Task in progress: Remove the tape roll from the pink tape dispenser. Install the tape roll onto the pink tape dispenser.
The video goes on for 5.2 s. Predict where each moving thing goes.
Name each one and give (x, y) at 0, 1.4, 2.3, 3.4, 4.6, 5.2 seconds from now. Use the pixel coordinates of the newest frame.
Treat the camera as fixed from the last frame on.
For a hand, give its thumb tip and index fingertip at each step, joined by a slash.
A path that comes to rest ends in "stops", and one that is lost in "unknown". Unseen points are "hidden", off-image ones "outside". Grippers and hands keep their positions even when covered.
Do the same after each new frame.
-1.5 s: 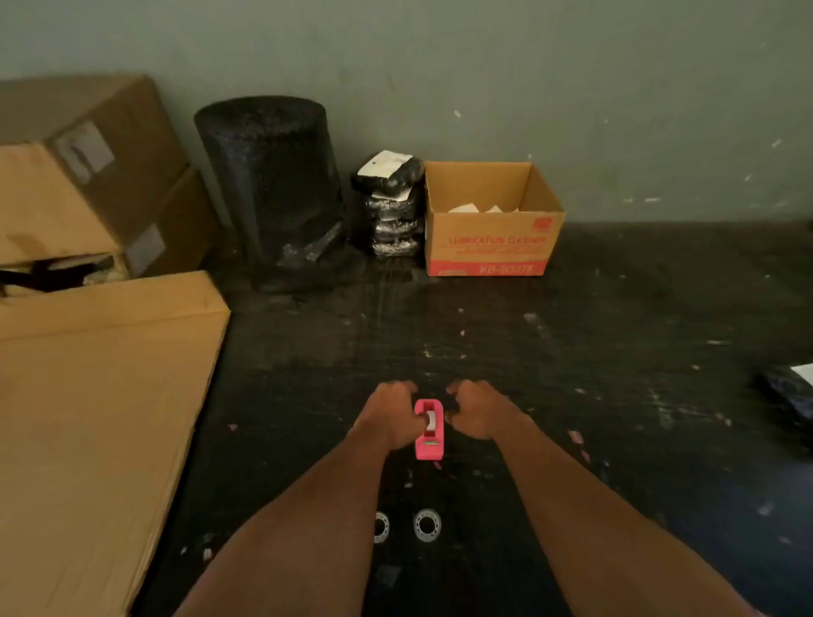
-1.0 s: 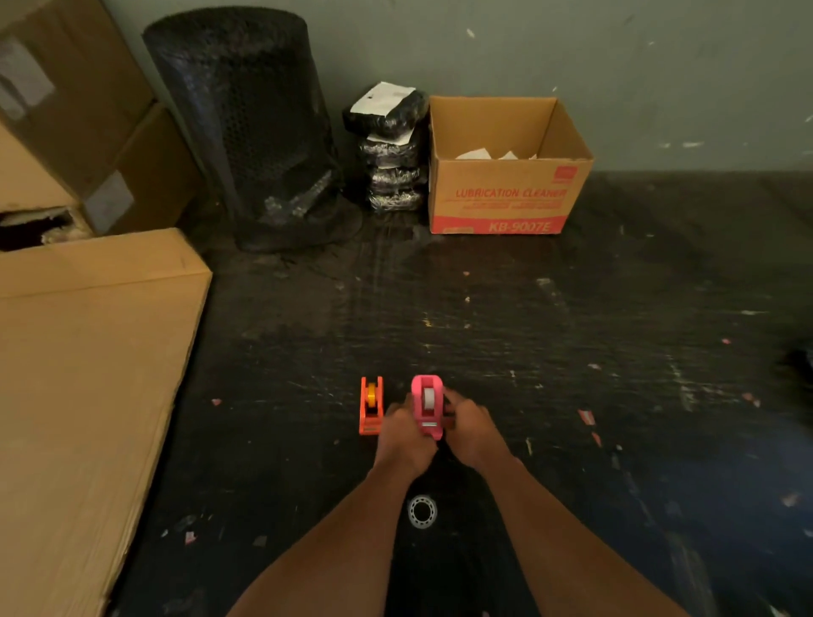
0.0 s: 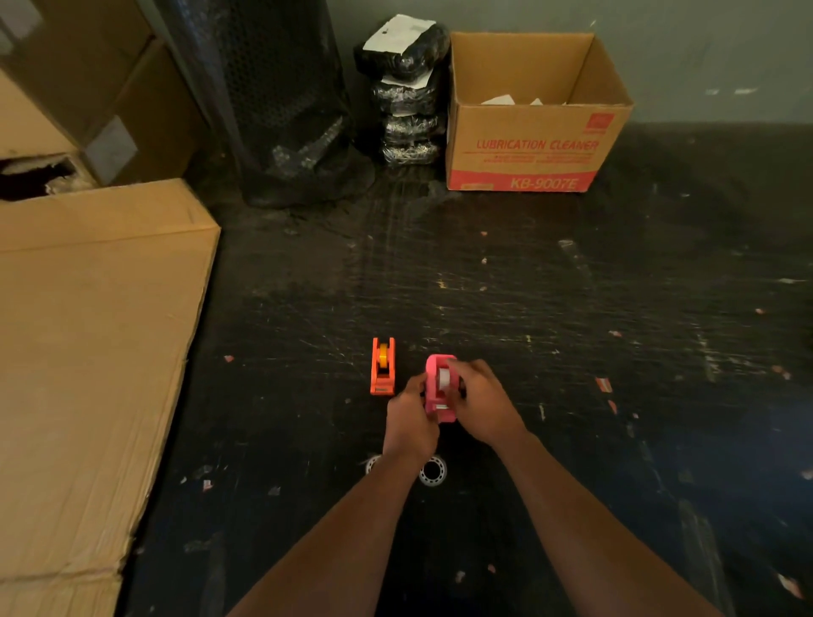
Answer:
thin whitish tape roll: (443, 378) (457, 359) (483, 431) stops
clear tape roll: (433, 471) (433, 471) (431, 470) (470, 345) (461, 338) (457, 346)
left hand: (434, 410)/(429, 374) (445, 368)/(445, 350) (439, 368)/(435, 352) (445, 344)/(443, 327) (447, 344)/(449, 327) (434, 351)/(440, 335)
right hand: (447, 388)/(445, 358) (459, 370)/(452, 361) (426, 489)/(422, 439) (477, 333)/(464, 325) (460, 354)/(455, 323) (454, 360)/(452, 331)

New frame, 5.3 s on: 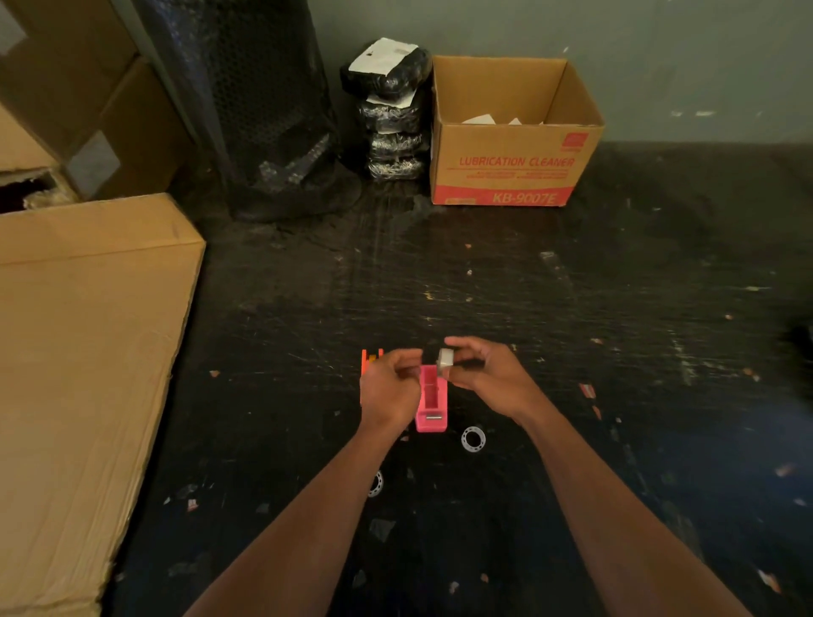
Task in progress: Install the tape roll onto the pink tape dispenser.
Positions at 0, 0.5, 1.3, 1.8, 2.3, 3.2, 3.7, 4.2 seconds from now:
clear tape roll: (446, 360) (430, 383) stops
left hand: (418, 377)/(418, 350) (440, 425)/(430, 380) (435, 418)/(430, 382) (422, 407)/(424, 383) (425, 398)/(431, 396) (420, 395)/(427, 387) (427, 393)/(428, 390) (429, 385)/(428, 386)
right hand: (442, 374)/(442, 342) (431, 393)/(425, 365) (435, 395)/(430, 367) (442, 386)/(432, 373) stops

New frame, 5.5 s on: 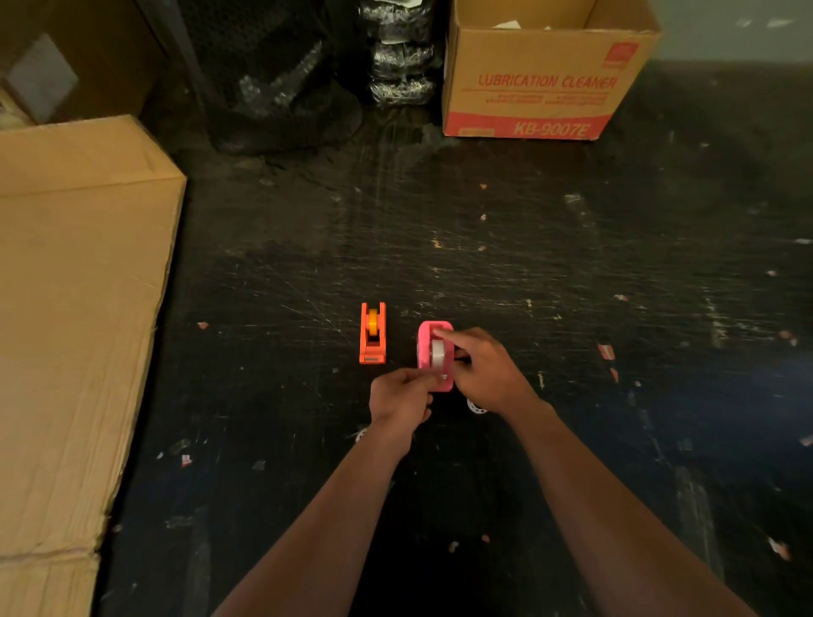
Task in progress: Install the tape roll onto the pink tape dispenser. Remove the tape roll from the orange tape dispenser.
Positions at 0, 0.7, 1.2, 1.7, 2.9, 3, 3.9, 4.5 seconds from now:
pink tape dispenser: (436, 356) (434, 354) (434, 354) (434, 354) (442, 322) stops
orange tape dispenser body: (372, 335) (372, 335) (372, 335) (372, 335) (372, 335) (372, 335) (374, 333) (377, 371)
clear tape roll: (437, 351) (437, 347) (436, 346) (436, 345) (442, 314) (443, 309) stops
yellow tape roll: (372, 322) (372, 322) (372, 322) (372, 322) (372, 322) (372, 322) (374, 323) (374, 355)
left hand: (441, 380)/(437, 374) (437, 378)/(426, 369) (439, 378)/(416, 356) (445, 376)/(419, 357) (419, 334)/(424, 310) (418, 327)/(425, 306) (359, 332)/(362, 319) (360, 366)/(362, 359)
right hand: (450, 364)/(435, 326) (451, 355)/(437, 326) (448, 354)/(439, 325) (457, 347)/(447, 318) (459, 321)/(457, 294) (459, 316)/(456, 289) (393, 342)/(389, 330) (385, 354)/(382, 366)

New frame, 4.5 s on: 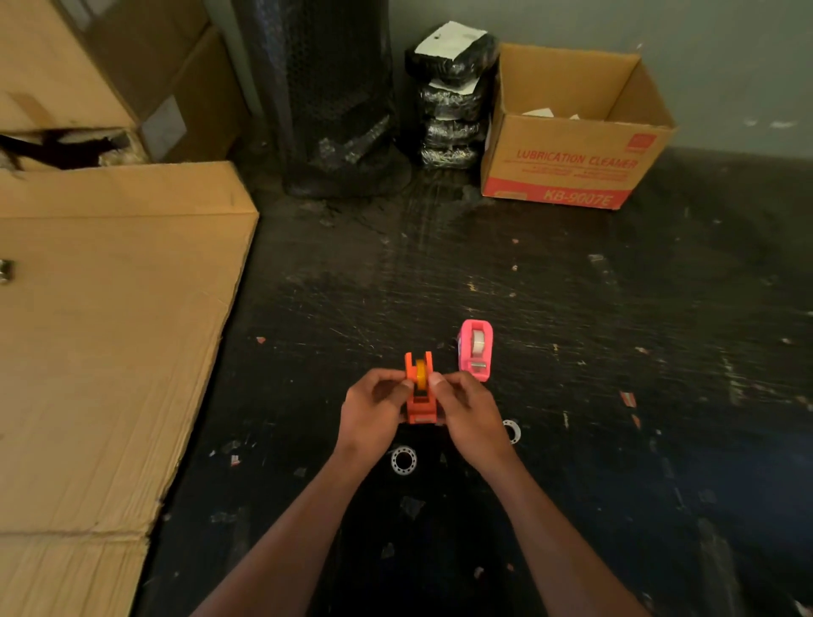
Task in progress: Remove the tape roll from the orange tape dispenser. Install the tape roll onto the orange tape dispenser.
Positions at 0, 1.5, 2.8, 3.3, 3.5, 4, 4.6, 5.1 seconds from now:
orange tape dispenser body: (420, 391) (433, 421) (448, 430) (462, 413) (460, 409) (453, 399) stops
orange dispenser side plate: hidden (346, 423) (346, 497) stops
clear tape roll: (403, 461) (403, 461) (407, 461) (406, 409) (403, 390) (428, 381) (447, 379) (446, 381)
yellow tape roll: (420, 375) (429, 400) hidden (361, 489) stops
left hand: (406, 384)/(408, 378) (382, 393)/(362, 374) (421, 477)/(412, 428) (408, 404)/(414, 380) (393, 379)/(406, 364) (419, 381)/(431, 362) (434, 377)/(441, 357) (397, 379)/(391, 359)
right hand: (432, 375)/(427, 386) (437, 411)/(441, 381) (452, 423)/(458, 392) (469, 410)/(474, 375) (465, 402)/(472, 368) (458, 391)/(462, 357) stops

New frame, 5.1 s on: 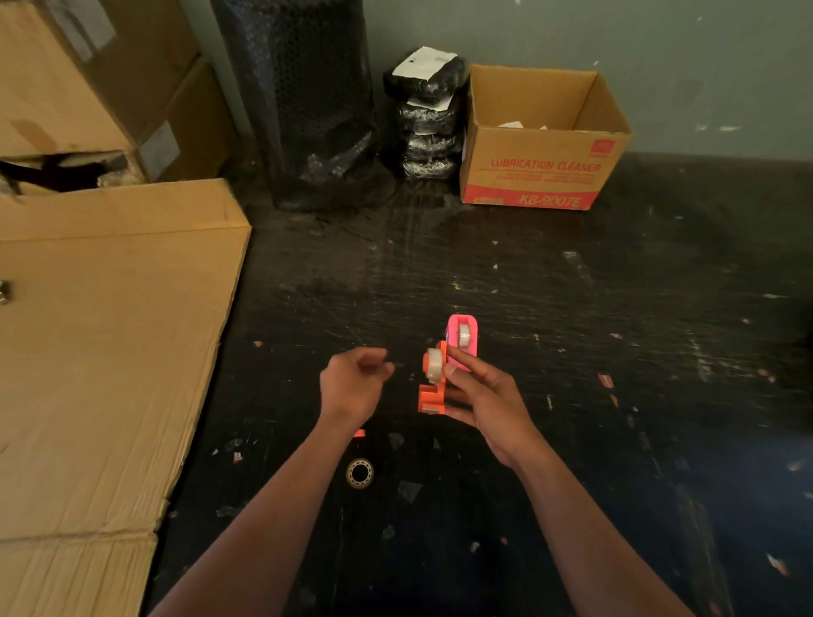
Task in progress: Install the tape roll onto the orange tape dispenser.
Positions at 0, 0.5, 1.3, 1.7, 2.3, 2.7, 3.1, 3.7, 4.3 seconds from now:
orange tape dispenser body: (437, 384) (440, 386) (441, 380) (434, 375) (413, 386) (404, 410) (406, 410) stops
orange dispenser side plate: (360, 434) (354, 387) (420, 367) (424, 359) hidden hidden hidden hidden hidden
clear tape roll: (434, 365) (439, 367) (440, 360) (438, 357) (415, 373) (405, 396) stops
left hand: (389, 368)/(383, 351) (359, 410)/(353, 387) (425, 375)/(423, 337) (416, 371)/(427, 341) (399, 384)/(409, 362) (395, 407)/(408, 388) (396, 403)/(402, 388) (402, 395)/(407, 392) (405, 396)/(409, 392)
right hand: (448, 370)/(444, 345) (451, 372)/(449, 348) (453, 363)/(448, 341) (450, 363)/(445, 340) (429, 385)/(417, 368) (413, 406)/(409, 387) (414, 405)/(416, 370) (416, 399)/(417, 373) (420, 401)/(419, 375)

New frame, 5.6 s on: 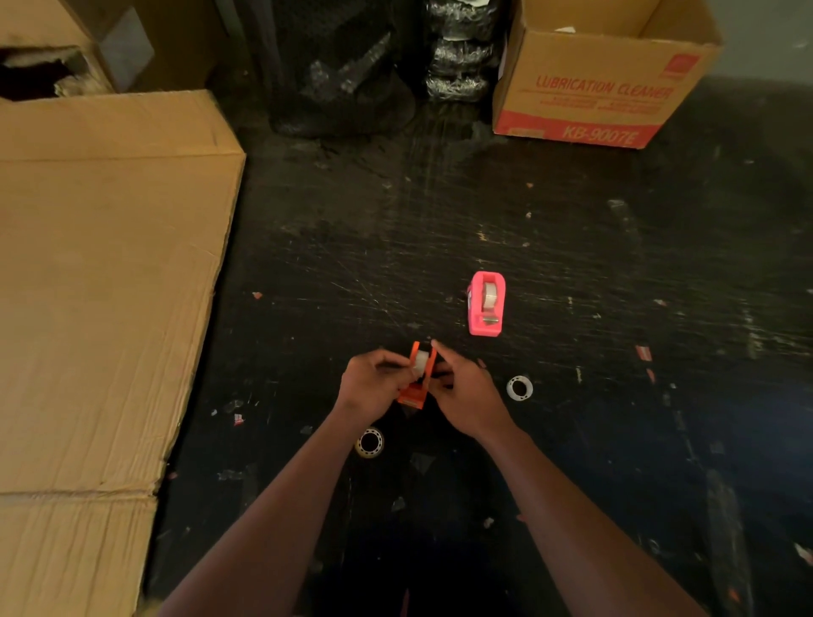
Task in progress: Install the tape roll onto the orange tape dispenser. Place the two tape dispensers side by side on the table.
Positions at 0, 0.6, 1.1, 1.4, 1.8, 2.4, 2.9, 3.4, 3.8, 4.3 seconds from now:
orange tape dispenser body: (418, 378) (419, 375) (420, 375) (420, 376) (419, 373) (425, 350) (435, 308) stops
thin whitish tape roll: (520, 388) (520, 388) (520, 388) (520, 388) (520, 388) (520, 388) (520, 388) (514, 394) (509, 398) (411, 355)
clear tape roll: (420, 363) (419, 363) (421, 362) (420, 362) (420, 359) (426, 338) (436, 296) stops
yellow tape roll: (370, 443) (370, 443) (370, 443) (370, 443) (370, 443) (370, 443) (370, 443) (370, 443) (374, 439) (353, 364)
left hand: (415, 372)/(411, 365) (413, 408)/(400, 375) (415, 409)/(411, 378) (415, 411)/(412, 379) (391, 401)/(393, 368) (409, 356)/(414, 325) (419, 315)/(422, 287) (406, 369)/(403, 343) (384, 448)/(373, 412) (360, 370)/(355, 341)
right hand: (434, 380)/(436, 338) (431, 377)/(434, 331) (431, 377)/(434, 331) (432, 376)/(433, 331) (433, 374)/(434, 329) (439, 353)/(432, 342) (451, 310)/(443, 301) (475, 362)/(473, 340) (512, 421)/(513, 378) (405, 368)/(404, 348)

